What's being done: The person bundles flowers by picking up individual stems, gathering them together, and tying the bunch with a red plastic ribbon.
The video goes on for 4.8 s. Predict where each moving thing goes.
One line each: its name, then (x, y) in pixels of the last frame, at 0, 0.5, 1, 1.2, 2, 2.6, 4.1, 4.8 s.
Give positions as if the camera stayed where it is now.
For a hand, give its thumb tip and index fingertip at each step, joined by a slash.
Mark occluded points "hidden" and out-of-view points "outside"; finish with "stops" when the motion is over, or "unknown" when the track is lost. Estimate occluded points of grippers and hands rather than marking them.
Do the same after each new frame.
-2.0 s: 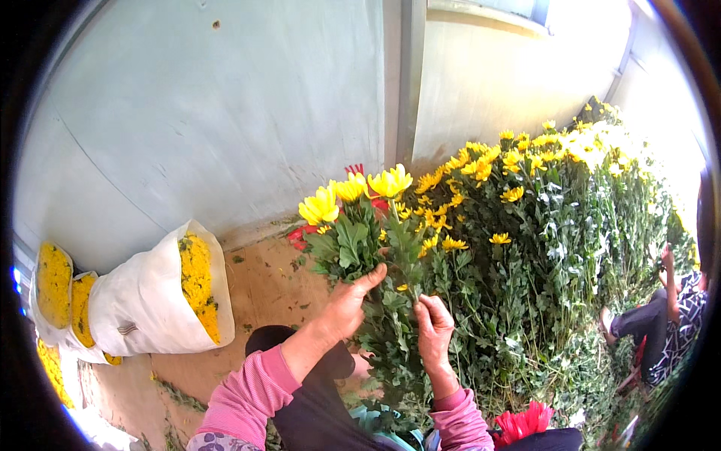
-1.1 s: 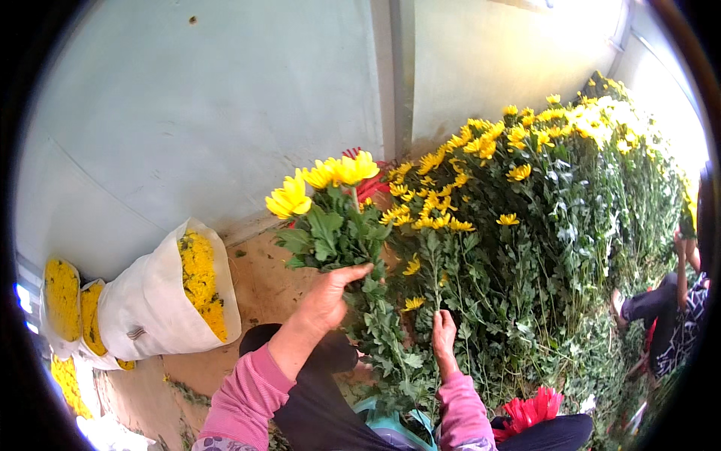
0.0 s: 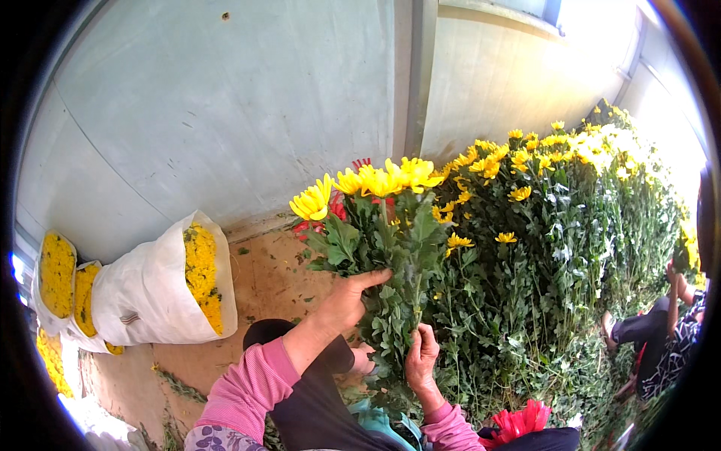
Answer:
bunch of yellow chrysanthemums: (372, 246) (361, 260) (325, 250) (323, 250) (332, 248) (336, 249) (368, 247) (368, 251)
yellow chrysanthemum stem: hidden (420, 349) (411, 354) (418, 337) (414, 329) hidden hidden hidden
left hand: (381, 273)/(392, 267) (373, 283)/(378, 279) (346, 270)/(345, 256) (342, 270)/(344, 253) (355, 271)/(357, 257) (358, 268)/(358, 255) (378, 269)/(375, 252) (377, 270)/(376, 260)
right hand: (415, 331)/(411, 329) (387, 347)/(384, 335) (413, 367)/(422, 359) (412, 355)/(414, 347) (447, 319)/(452, 309) (447, 330)/(455, 319) (502, 309)/(514, 300) (520, 299)/(521, 286)

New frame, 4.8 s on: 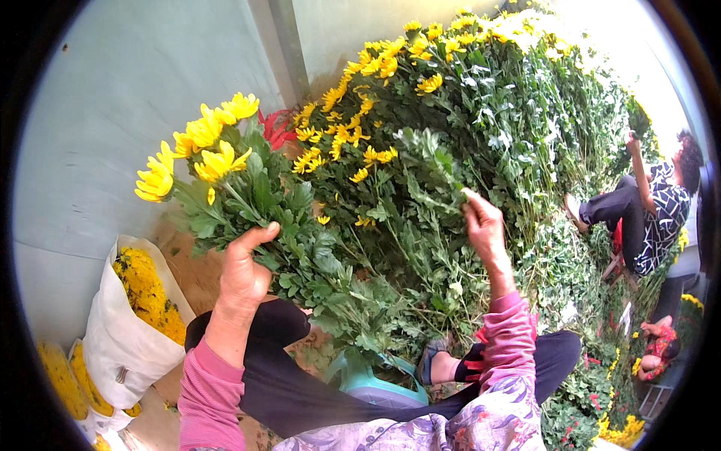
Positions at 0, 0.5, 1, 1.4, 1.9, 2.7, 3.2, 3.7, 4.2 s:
bunch of yellow chrysanthemums: (254, 209) (255, 206) (262, 211) (267, 206) (271, 208) (258, 234) (275, 224) (280, 215) (295, 237)
yellow chrysanthemum stem: hidden (423, 204) (419, 177) (377, 215) (340, 229) hidden hidden hidden hidden
yellow chrysanthemum stem: hidden hidden hidden hidden hidden (408, 198) (389, 176) (328, 237) hidden
left hand: (270, 227)/(268, 215) (271, 229)/(267, 206) (280, 229)/(275, 207) (285, 227)/(280, 206) (293, 225)/(302, 215) (269, 247)/(275, 234) (281, 230)/(289, 216) (293, 229)/(304, 221) (315, 269)/(323, 252)
right hand: (466, 205)/(463, 190) (429, 228)/(435, 220) (433, 210)/(441, 189) (372, 232)/(385, 212) (374, 272)/(358, 248) (401, 221)/(416, 205) (412, 235)/(410, 228) (369, 298)/(352, 282) (294, 261)/(296, 199)

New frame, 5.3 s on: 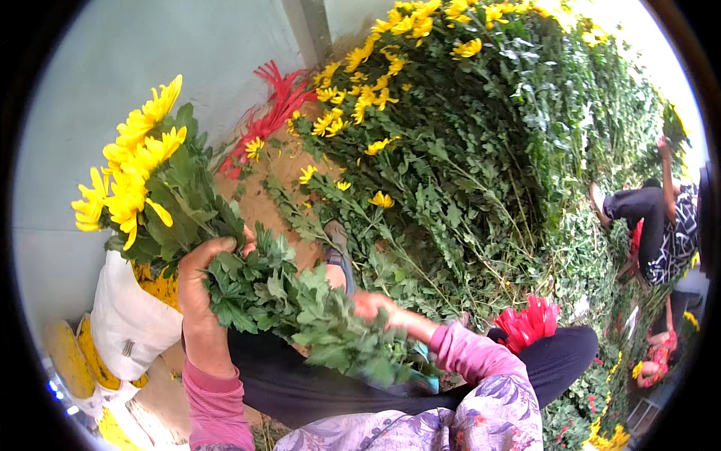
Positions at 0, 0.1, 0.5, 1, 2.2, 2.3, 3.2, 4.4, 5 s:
bunch of yellow chrysanthemums: (208, 231) (205, 226) (213, 222) (207, 227) (200, 233) (200, 233) (214, 224) (264, 188) (168, 288)
yellow chrysanthemum stem: (349, 220) (349, 220) (358, 230) (345, 237) hidden hidden hidden hidden hidden
yellow chrysanthemum stem: hidden hidden hidden hidden (466, 164) (460, 164) (412, 190) hidden hidden
left hand: (220, 241)/(237, 236) (215, 238)/(232, 229) (238, 243)/(257, 238) (232, 245)/(246, 233) (224, 250)/(243, 239) (224, 249)/(243, 239) (244, 245)/(259, 238) (277, 227)/(298, 211) (165, 313)/(181, 296)
right hand: (350, 311)/(346, 300) (369, 260)/(376, 241) (394, 267)/(394, 260) (357, 257)/(362, 247) (472, 181)/(467, 182) (468, 182)/(463, 184) (395, 206)/(402, 194) (327, 263)/(308, 210) (350, 239)/(349, 231)

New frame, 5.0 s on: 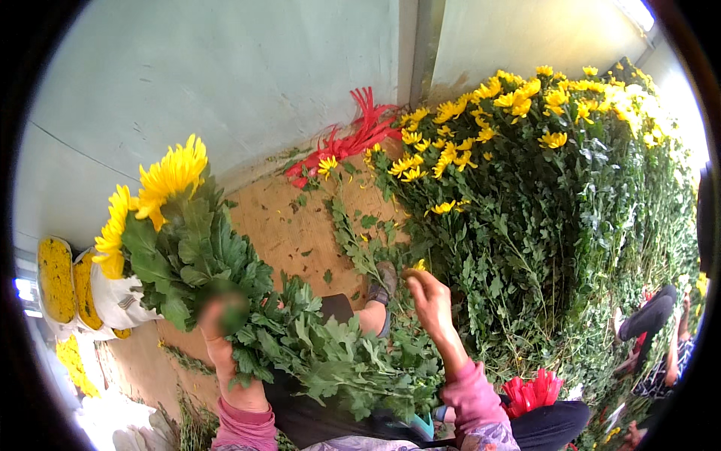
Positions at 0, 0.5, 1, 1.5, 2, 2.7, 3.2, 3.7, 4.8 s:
bunch of yellow chrysanthemums: (220, 282) (222, 282) (227, 285) (255, 266) (265, 262) (323, 224) (357, 211) (351, 202) (463, 381)
yellow chrysanthemum stem: hidden (409, 260) (413, 275) (413, 275) hidden hidden hidden hidden hidden
yellow chrysanthemum stem: hidden hidden (426, 227) (463, 223) (428, 247) (447, 210) (406, 211) hidden hidden
left hand: (210, 306)/(231, 294) (238, 316)/(253, 299) (230, 325)/(240, 303) (250, 297)/(260, 301) (263, 283)/(275, 286) (336, 256)/(349, 253) (380, 260)/(401, 253) (385, 307)/(414, 274) (409, 383)/(431, 355)
right hand: (409, 287)/(408, 279) (420, 276)/(430, 261) (437, 256)/(445, 240) (475, 257)/(477, 245) (459, 266)/(474, 252) (462, 285)/(482, 247) (413, 309)/(416, 265) (469, 412)/(500, 396) outside

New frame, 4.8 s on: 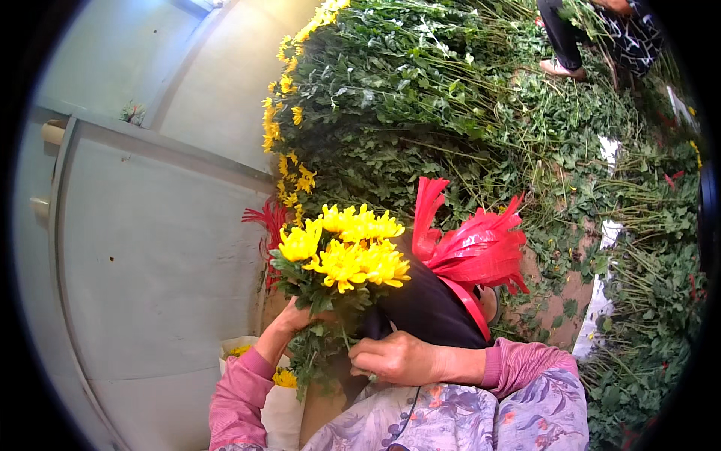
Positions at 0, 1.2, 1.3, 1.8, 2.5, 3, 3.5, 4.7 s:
bunch of yellow chrysanthemums: (332, 288) (363, 279) (359, 287) (374, 281) (370, 281) (376, 277) (368, 296) (362, 276)
left hand: (336, 318)/(338, 292) (369, 334)/(345, 283) (370, 332)/(348, 281) (381, 316)/(351, 255) (377, 319)/(357, 256) (371, 301)/(358, 261) (374, 316)/(328, 279) (357, 307)/(353, 291)
right hand: (364, 372)/(366, 366) (352, 306)/(339, 253) (346, 298)/(330, 251) (428, 223)/(401, 207) (387, 315)/(388, 292) (360, 389)/(365, 371) (360, 329)/(352, 296) (356, 303)/(359, 275)

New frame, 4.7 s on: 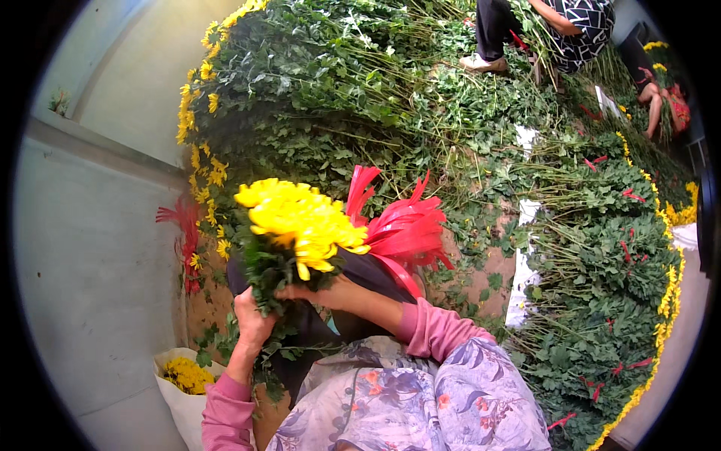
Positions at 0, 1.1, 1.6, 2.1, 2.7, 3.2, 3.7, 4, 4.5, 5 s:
bunch of yellow chrysanthemums: (282, 265) (254, 261) (258, 262) (258, 261) (265, 256) (265, 258) (266, 255) (264, 257) (258, 257) (242, 251)
red plastic ribbon strip: hidden hidden hidden hidden (428, 234) (459, 220) (483, 218) (516, 180) (498, 220) (497, 220)
left hand: (281, 299)/(274, 283) (271, 300)/(265, 283) (272, 298)/(267, 281) (275, 302)/(267, 283) (277, 300)/(271, 283) (278, 300)/(271, 282) (275, 302)/(270, 281) (276, 301)/(271, 280) (276, 302)/(271, 280) (262, 297)/(256, 277)
right hand: (280, 293)/(278, 263) (420, 196)/(419, 190) (451, 194)/(445, 198) (434, 220)/(437, 211) (447, 240)/(445, 227) (493, 212)/(489, 210) (541, 194)/(532, 197) (564, 193)/(561, 190) (535, 237)/(530, 232) (508, 223)/(511, 221)

